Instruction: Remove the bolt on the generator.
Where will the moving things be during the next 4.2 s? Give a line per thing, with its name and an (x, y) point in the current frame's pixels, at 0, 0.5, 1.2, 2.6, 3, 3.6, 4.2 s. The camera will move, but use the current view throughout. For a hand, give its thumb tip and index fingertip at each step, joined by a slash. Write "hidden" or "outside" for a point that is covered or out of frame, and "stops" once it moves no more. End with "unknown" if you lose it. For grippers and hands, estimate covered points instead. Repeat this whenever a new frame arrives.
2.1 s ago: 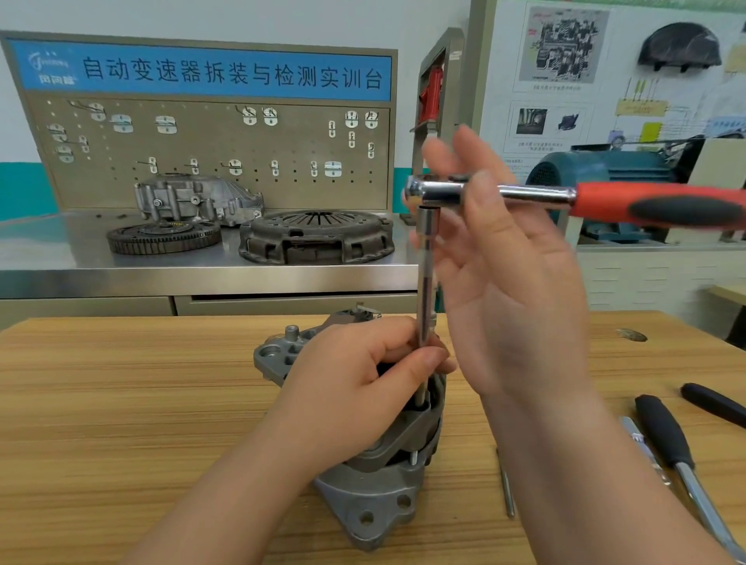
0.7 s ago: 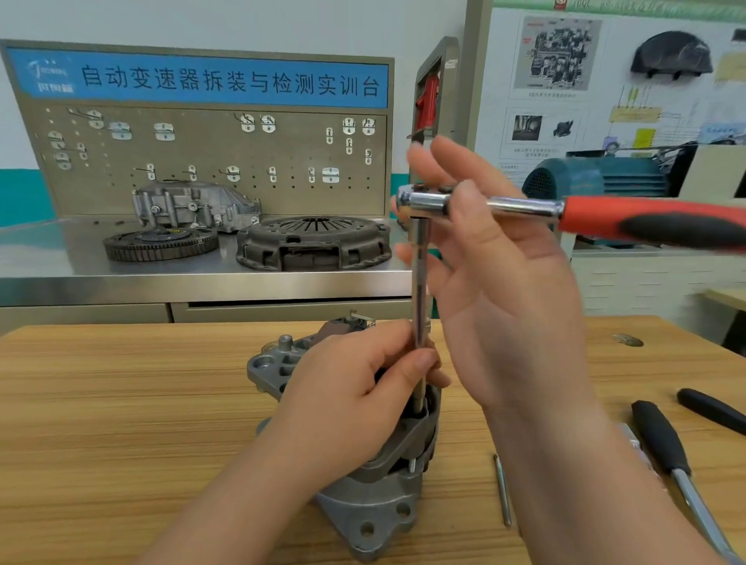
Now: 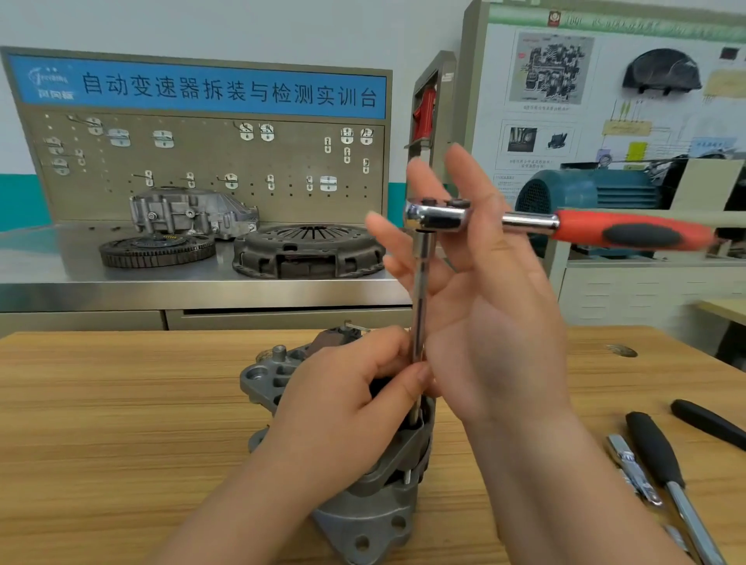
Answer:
red-handled ratchet wrench with extension bar: (521, 221) (514, 217) (511, 212) (504, 208) (473, 211) (510, 209) (512, 222)
left hand: (436, 369)/(440, 378) (439, 364)/(444, 364) (436, 358)/(444, 380) (438, 359)/(438, 384) (438, 367)/(449, 401) (435, 360)/(430, 381) (436, 363)/(433, 399)
right hand: (477, 195)/(438, 155) (454, 192)/(427, 152) (455, 192)/(431, 174) (463, 185)/(420, 172) (487, 192)/(409, 174) (467, 190)/(432, 164) (431, 207)/(429, 162)

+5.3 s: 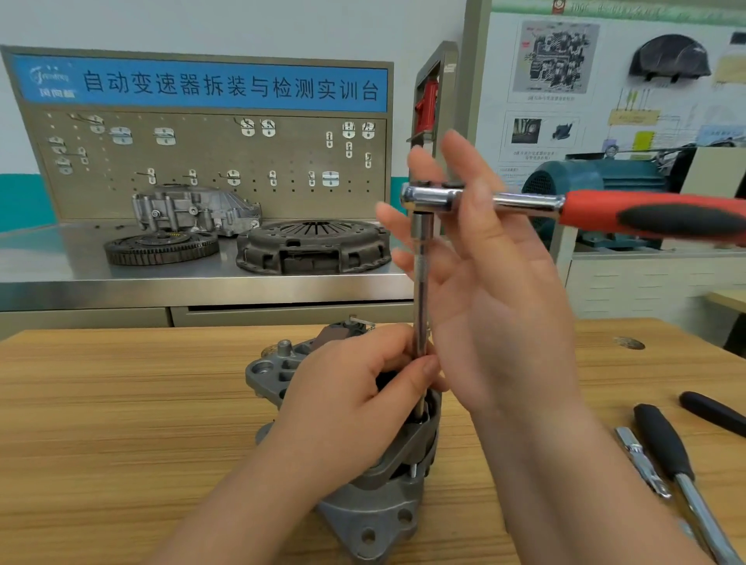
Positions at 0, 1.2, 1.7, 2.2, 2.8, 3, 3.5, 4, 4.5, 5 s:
left hand: (447, 359)/(456, 370) (445, 356)/(447, 367) (449, 361)/(460, 381) (439, 354)/(453, 369) (443, 356)/(452, 360) (444, 357)/(453, 378) (443, 360)/(451, 368) (452, 364)/(464, 388) (452, 364)/(467, 395) (448, 359)/(461, 384)
right hand: (461, 184)/(434, 148) (476, 174)/(429, 150) (470, 179)/(431, 149) (467, 177)/(440, 150) (444, 199)/(429, 153) (486, 184)/(434, 149) (481, 179)/(436, 148) (478, 179)/(428, 153) (487, 181)/(443, 152) (491, 182)/(434, 147)

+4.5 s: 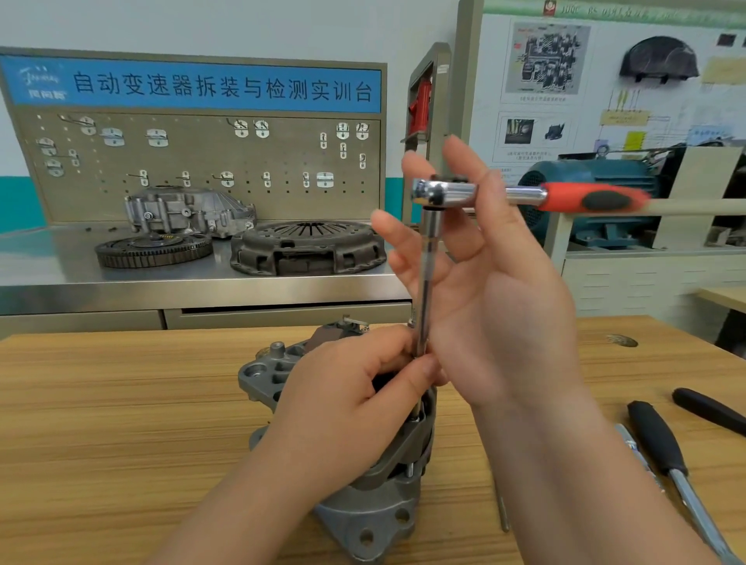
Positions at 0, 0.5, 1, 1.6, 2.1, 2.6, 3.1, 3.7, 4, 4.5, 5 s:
left hand: (446, 363)/(460, 394) (441, 357)/(455, 382) (442, 360)/(452, 377) (439, 356)/(458, 385) (444, 356)/(458, 375) (446, 360)/(459, 388) (445, 359)/(463, 388) (443, 362)/(460, 395) (444, 359)/(458, 378) (441, 359)/(450, 369) (443, 357)/(453, 372)
right hand: (478, 179)/(435, 149) (482, 179)/(425, 145) (474, 177)/(436, 141) (491, 177)/(434, 148) (491, 179)/(436, 146) (485, 179)/(440, 150) (484, 179)/(434, 154) (481, 177)/(430, 152) (457, 179)/(430, 142) stops

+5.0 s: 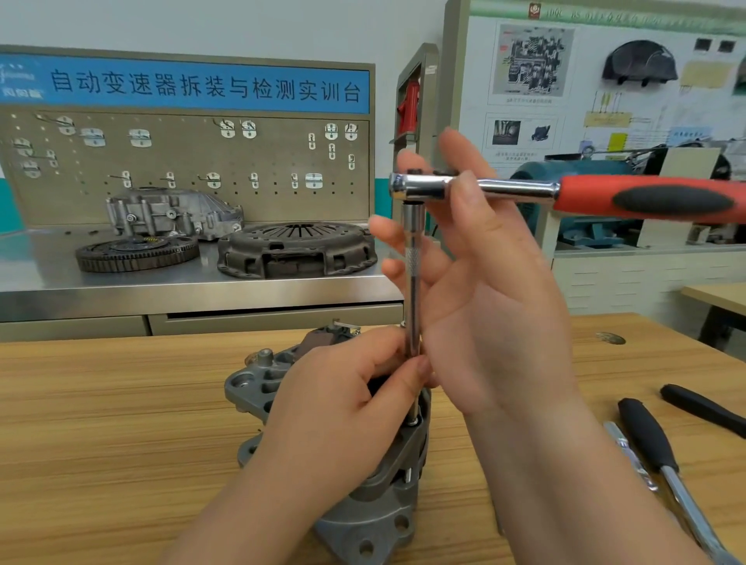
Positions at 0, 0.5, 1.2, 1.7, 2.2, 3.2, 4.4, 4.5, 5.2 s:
red-handled ratchet wrench with extension bar: (513, 189) (516, 188) (490, 180) (497, 182) (503, 185) (489, 182) (517, 186) (513, 189) (505, 181)
left hand: (439, 362)/(449, 377) (438, 359)/(442, 356) (438, 356)/(443, 392) (436, 358)/(446, 363) (438, 355)/(452, 360) (437, 356)/(452, 393) (435, 355)/(439, 380) stops
right hand: (450, 181)/(432, 142) (447, 185)/(432, 132) (470, 180)/(419, 156) (478, 181)/(424, 152) (478, 178)/(424, 150) (476, 181)/(421, 148) (442, 183)/(427, 141) (444, 181)/(424, 137) (476, 167)/(422, 138)

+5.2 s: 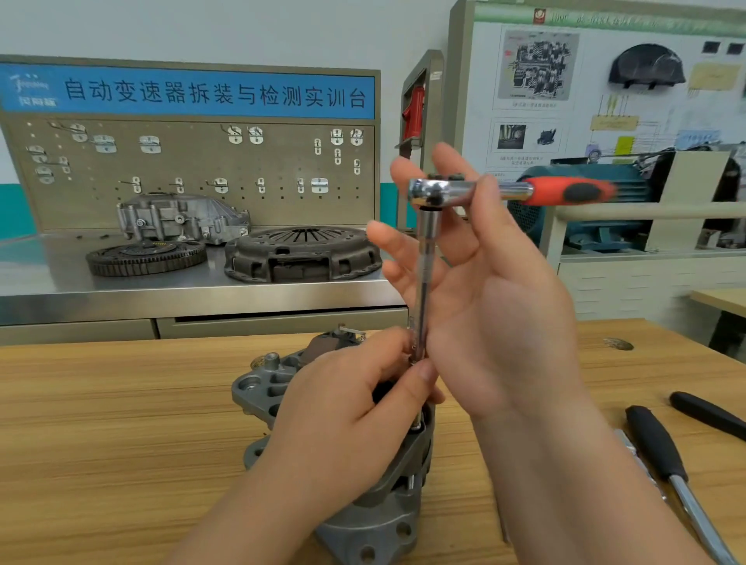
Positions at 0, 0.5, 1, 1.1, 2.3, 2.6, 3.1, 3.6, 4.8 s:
left hand: (443, 365)/(445, 388) (446, 365)/(436, 385) (440, 364)/(443, 396) (447, 359)/(452, 386) (438, 350)/(443, 382) (447, 360)/(441, 371) (449, 359)/(439, 376) (442, 355)/(448, 376) (441, 352)/(449, 376)
right hand: (478, 176)/(425, 148) (475, 184)/(424, 149) (463, 181)/(435, 149) (487, 190)/(435, 157) (455, 181)/(442, 147) (472, 181)/(435, 152) (464, 179)/(429, 148) (459, 179)/(432, 144) (471, 179)/(444, 144)

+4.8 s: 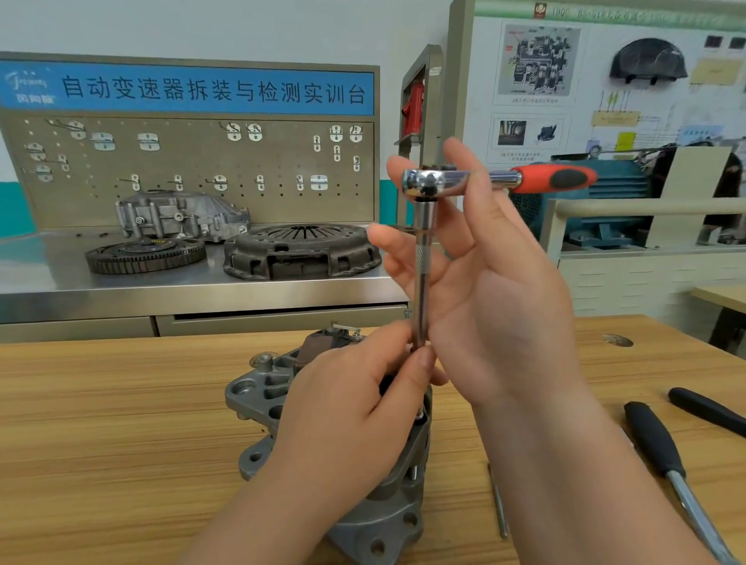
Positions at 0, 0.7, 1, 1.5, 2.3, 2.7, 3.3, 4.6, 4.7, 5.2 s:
red-handled ratchet wrench with extension bar: (499, 179) (524, 183) (503, 178) (513, 183) (516, 187) (511, 180) (522, 183) (517, 183) (512, 184) (503, 182)
left hand: (437, 347)/(445, 372) (443, 348)/(450, 366) (447, 349)/(450, 382) (441, 349)/(452, 364) (440, 349)/(446, 380) (441, 349)/(446, 375) (442, 345)/(444, 370) (446, 344)/(453, 375) (452, 356)/(446, 388) (444, 353)/(453, 380)
right hand: (466, 173)/(439, 138) (452, 182)/(446, 129) (483, 182)/(436, 141) (471, 175)/(438, 143) (442, 184)/(440, 137) (463, 168)/(441, 135) (446, 179)/(434, 133) (457, 170)/(438, 133) (483, 175)/(439, 147) (482, 179)/(431, 148)

